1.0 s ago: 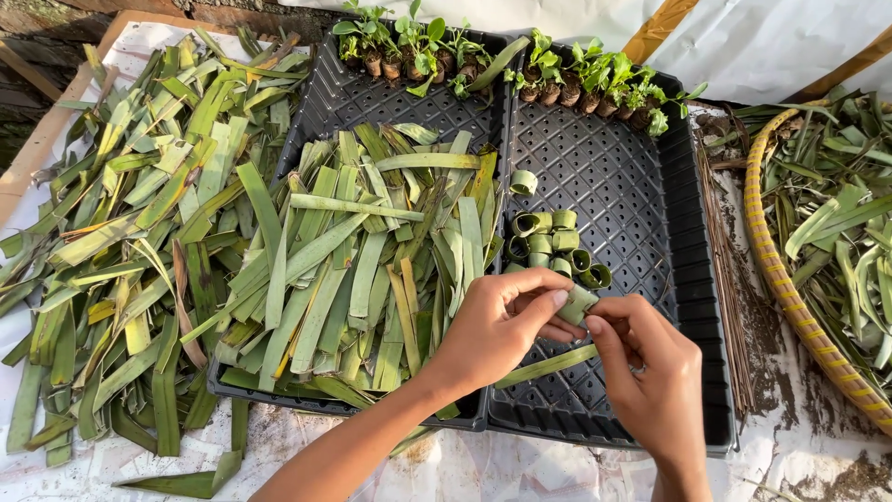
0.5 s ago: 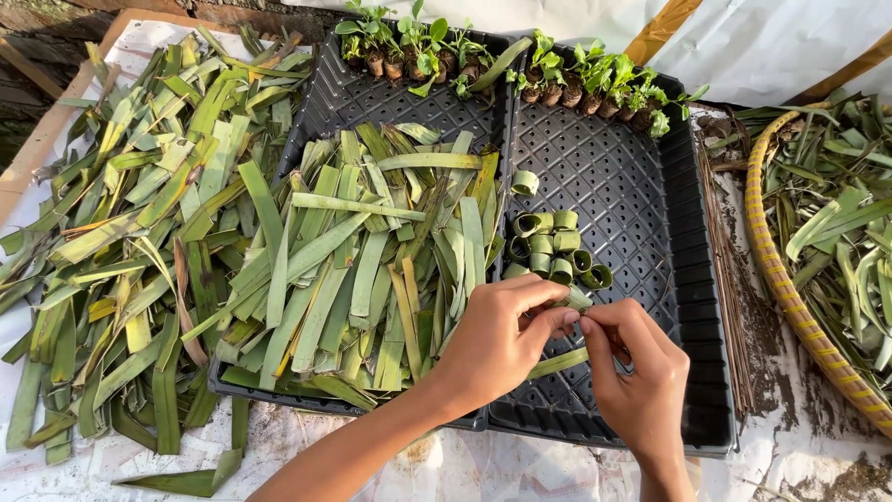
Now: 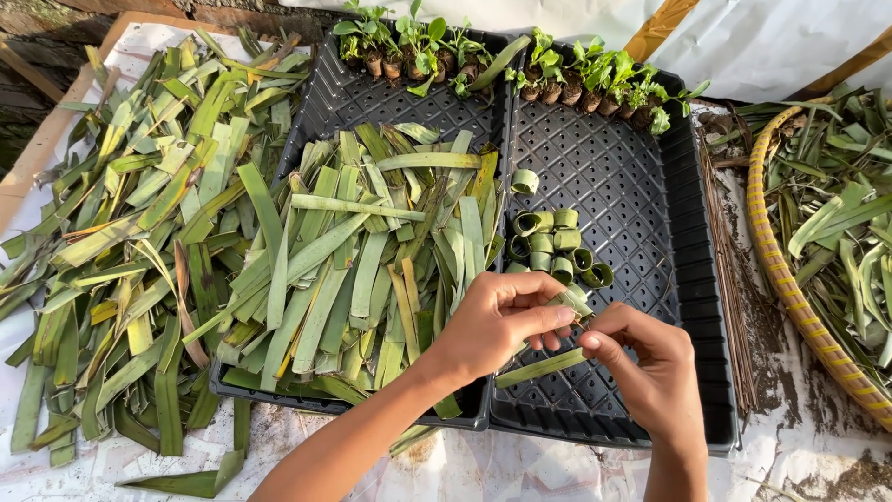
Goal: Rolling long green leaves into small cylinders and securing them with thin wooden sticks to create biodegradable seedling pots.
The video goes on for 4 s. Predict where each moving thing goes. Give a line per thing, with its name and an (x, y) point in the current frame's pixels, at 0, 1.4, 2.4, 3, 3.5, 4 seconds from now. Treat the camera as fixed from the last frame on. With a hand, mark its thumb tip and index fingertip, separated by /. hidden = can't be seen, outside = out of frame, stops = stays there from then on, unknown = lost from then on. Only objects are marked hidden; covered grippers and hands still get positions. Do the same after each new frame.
rolled green leaf cylinder: (571, 303) (569, 295) (587, 302) (568, 301) (582, 326) (522, 341)
thin wooden stick: (583, 325) (589, 316) (628, 281) hidden hidden hidden
left hand: (571, 316)/(573, 317) (569, 310)/(568, 311) (579, 312)/(581, 304) (547, 308)/(554, 306) (564, 325)/(571, 332) (512, 324)/(533, 308)
right hand: (585, 334)/(589, 352) (611, 327)/(592, 348) (595, 305)/(591, 301) (600, 312)/(590, 306) (592, 331)/(575, 308) (581, 281)/(563, 270)

